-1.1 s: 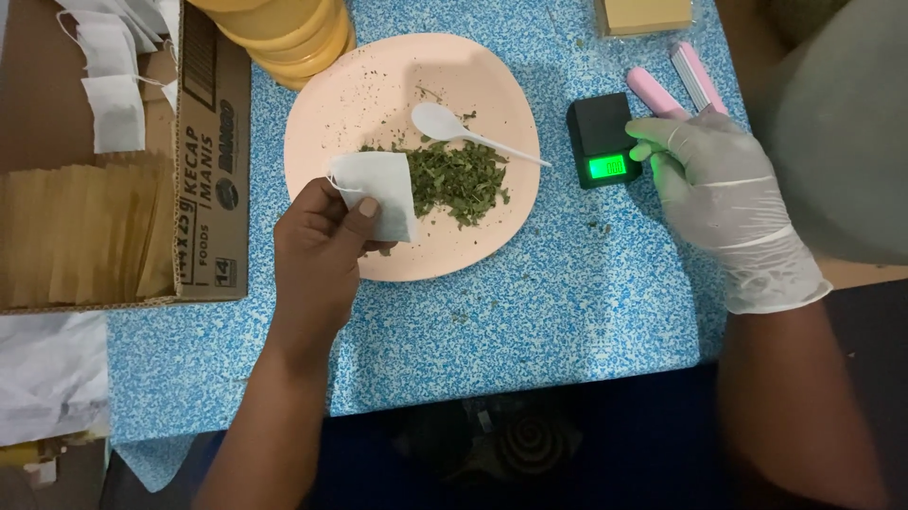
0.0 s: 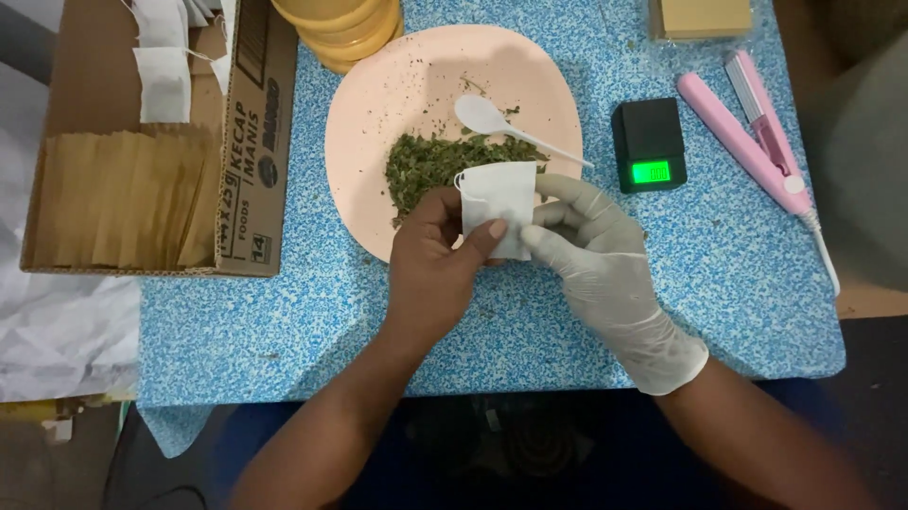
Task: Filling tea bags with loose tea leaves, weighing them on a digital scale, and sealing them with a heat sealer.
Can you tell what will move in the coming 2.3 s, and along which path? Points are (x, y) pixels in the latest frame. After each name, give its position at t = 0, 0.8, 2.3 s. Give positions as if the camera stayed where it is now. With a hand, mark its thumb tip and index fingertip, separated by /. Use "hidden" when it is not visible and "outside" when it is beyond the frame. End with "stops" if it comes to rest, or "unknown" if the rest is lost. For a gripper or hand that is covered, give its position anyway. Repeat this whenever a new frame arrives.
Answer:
white tea bag: (498, 207) (668, 104) (664, 110)
left hand: (499, 223)/(488, 207) (452, 203)/(445, 171) (422, 188)/(417, 162)
right hand: (526, 234)/(535, 183) (695, 117)/(730, 61) (785, 94)/(799, 61)

